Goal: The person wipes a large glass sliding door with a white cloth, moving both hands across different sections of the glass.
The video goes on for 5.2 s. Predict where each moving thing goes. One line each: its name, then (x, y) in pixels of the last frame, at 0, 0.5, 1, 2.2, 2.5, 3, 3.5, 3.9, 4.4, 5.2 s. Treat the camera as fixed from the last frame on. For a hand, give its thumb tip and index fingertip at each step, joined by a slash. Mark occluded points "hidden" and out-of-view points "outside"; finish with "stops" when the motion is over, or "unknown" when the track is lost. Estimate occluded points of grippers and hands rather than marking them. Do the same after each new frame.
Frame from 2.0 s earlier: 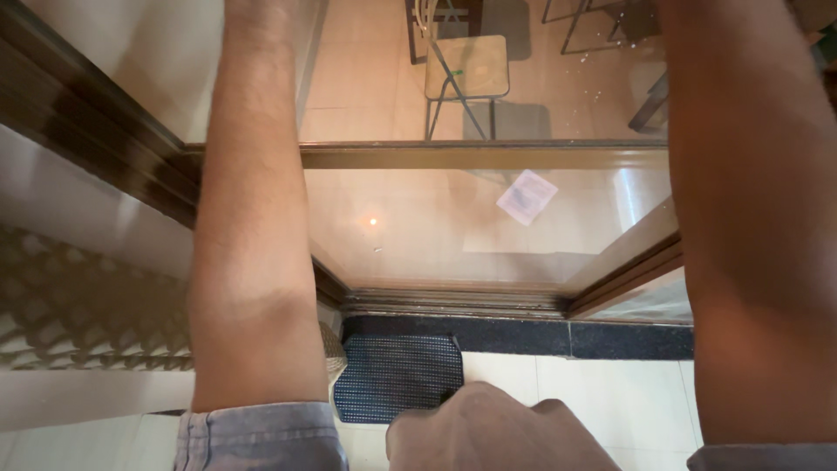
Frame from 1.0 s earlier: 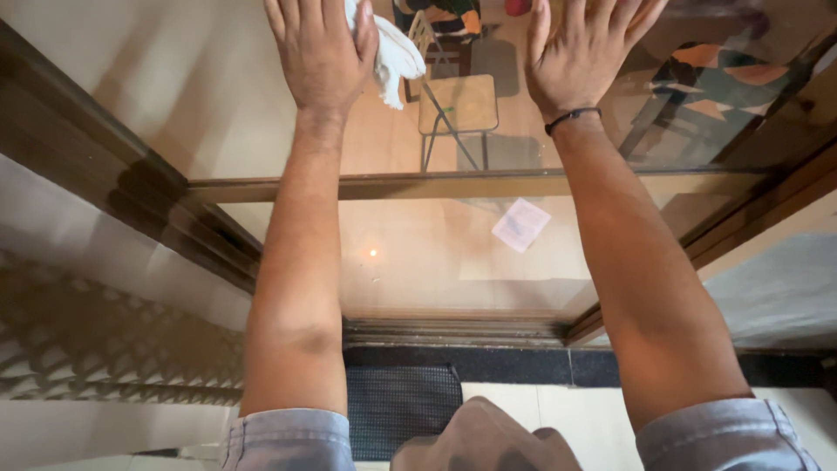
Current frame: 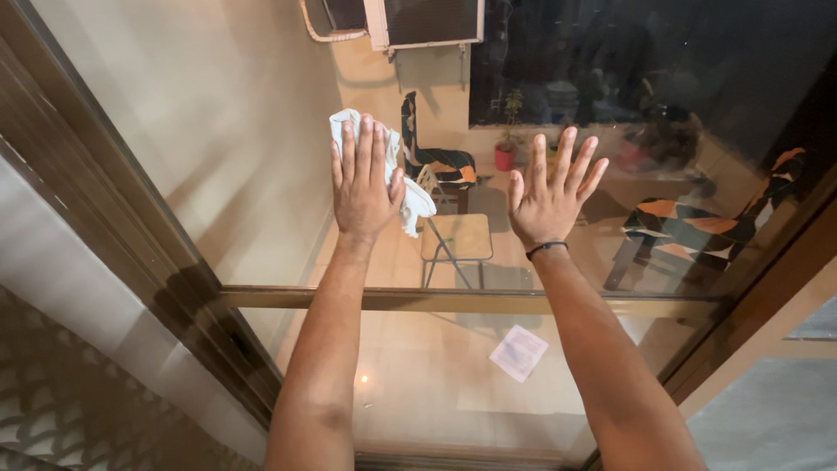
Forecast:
white cloth: (382, 170) (381, 170) (402, 169) (454, 175) (385, 165) (281, 171) (323, 171) (446, 171) (462, 171) (474, 149)
left hand: (397, 169)/(375, 125) (397, 170)/(374, 128) (424, 172)/(404, 125) (466, 180)/(473, 141) (397, 169)/(392, 123) (300, 172)/(269, 125) (340, 167)/(312, 127) (468, 179)/(453, 128) (486, 182)/(475, 128) (459, 160)/(465, 132)
right hand: (518, 169)/(539, 133) (517, 170)/(540, 133) (518, 170)/(540, 134) (522, 172)/(544, 137) (525, 172)/(546, 137) (524, 173)/(546, 138) (524, 173)/(546, 138) (520, 173)/(542, 137) (513, 173)/(538, 138) (451, 187)/(462, 149)

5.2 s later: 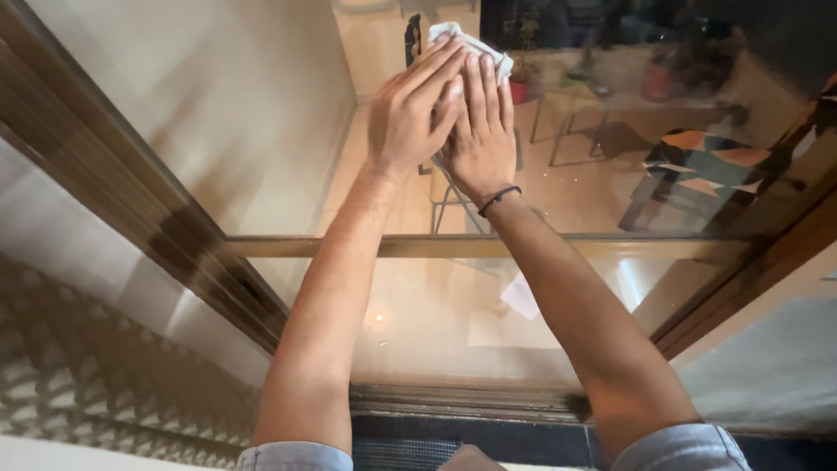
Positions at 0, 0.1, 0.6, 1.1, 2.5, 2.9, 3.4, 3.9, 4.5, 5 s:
white cloth: (471, 68) (473, 77) (477, 83) (488, 82) (767, 100) (761, 93) (580, 63) (484, 104) (481, 107) (595, 49)
left hand: (453, 82)/(459, 46) (434, 77)/(440, 37) (415, 81)/(409, 29) (413, 89)/(407, 39) (398, 95)/(388, 42) (396, 96)/(386, 43) (400, 95)/(389, 41) (400, 92)/(387, 39) (397, 94)/(387, 40) (393, 96)/(385, 44)
right hand: (445, 117)/(457, 69) (441, 117)/(452, 69) (415, 103)/(432, 51) (442, 86)/(448, 38) (776, 71)/outside (759, 64)/(822, 28) (526, 61)/(551, 12) (438, 112)/(442, 71) (443, 116)/(438, 77) (547, 38)/outside

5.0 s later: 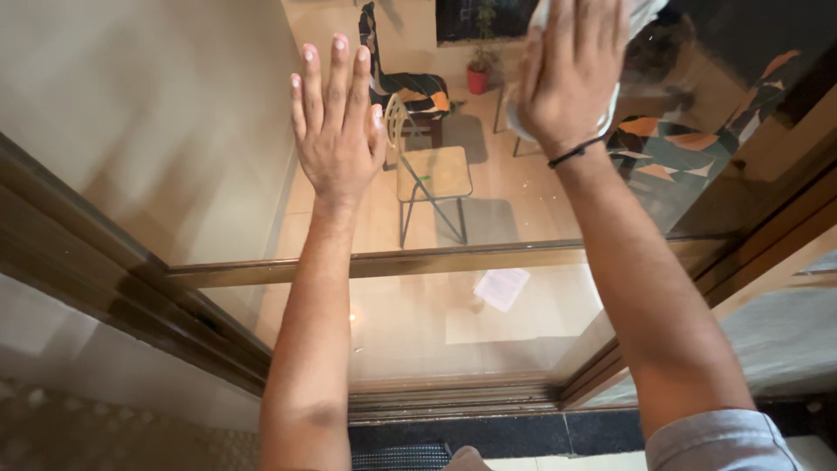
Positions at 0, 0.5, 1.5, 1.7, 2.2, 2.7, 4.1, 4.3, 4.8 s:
white cloth: (588, 50) (652, 63) (663, 87) (614, 84) (492, 114) (487, 113) (701, 81) (718, 82) (722, 82)
right hand: (536, 39)/outside (629, 36)/outside (625, 72)/(691, 28) (559, 79)/(616, 31) (439, 119)/(466, 69) (443, 115)/(465, 68) (669, 76)/(721, 19) (692, 73)/(755, 17) (692, 73)/(757, 20)

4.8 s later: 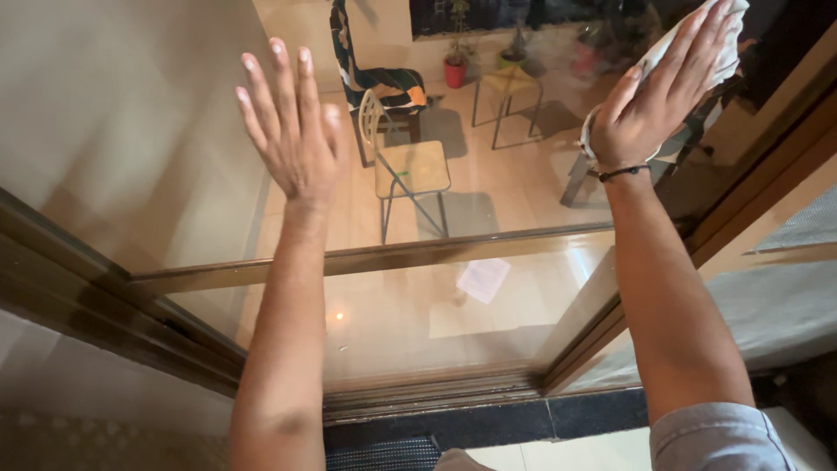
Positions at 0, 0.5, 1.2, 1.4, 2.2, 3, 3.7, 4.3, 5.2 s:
white cloth: (672, 76) (674, 77) (683, 81) (702, 86) (725, 114) (619, 54) (575, 76) (705, 99) (624, 115)
left hand: (332, 102)/(307, 52) (498, 101)/(519, 46) (494, 92)/(520, 41) (491, 92)/(519, 40) (484, 92)/(510, 40) unknown
right hand: (644, 67)/(703, 15) (645, 70)/(701, 16) (651, 75)/(705, 23) (677, 79)/(736, 29) (716, 104)/(773, 70) (574, 35)/outside (530, 80)/(544, 25) (685, 93)/(738, 49) (564, 120)/(623, 75)

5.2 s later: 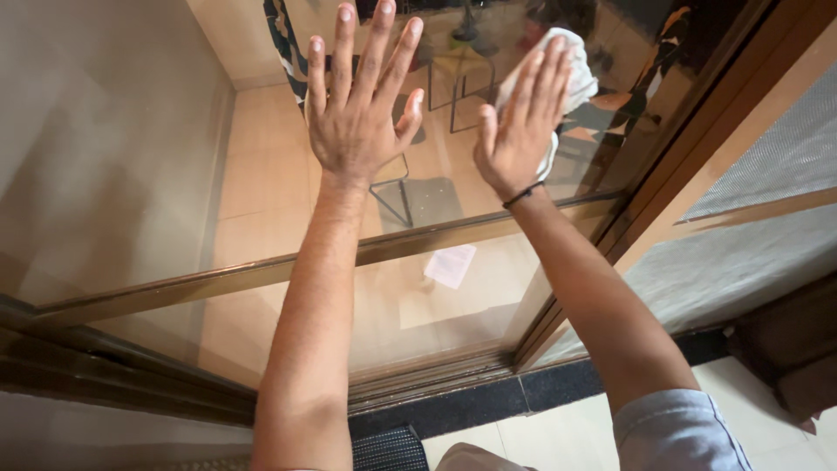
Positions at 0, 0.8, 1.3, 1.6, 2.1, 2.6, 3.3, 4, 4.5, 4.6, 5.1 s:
white cloth: (547, 96) (424, 92) (426, 103) (424, 116) (441, 181) (395, 153) (280, 126) (421, 79) (441, 80) (427, 79) (247, 103)
left hand: (410, 90)/(413, 27) (412, 100)/(413, 40) (397, 104)/(412, 48) (419, 118)/(436, 79) (458, 199)/(459, 162) (411, 178)/(412, 135) (288, 140)/(298, 98) (444, 94)/(444, 50) (452, 96)/(461, 53) (444, 94)/(448, 52) (263, 95)/(229, 56)
right hand: (490, 104)/(540, 54) (457, 84)/(467, 24) (494, 42)/outside (493, 44)/outside (496, 42)/outside (496, 45)/outside (500, 42)/outside (494, 39)/outside (493, 37)/outside (493, 38)/outside (486, 41)/outside

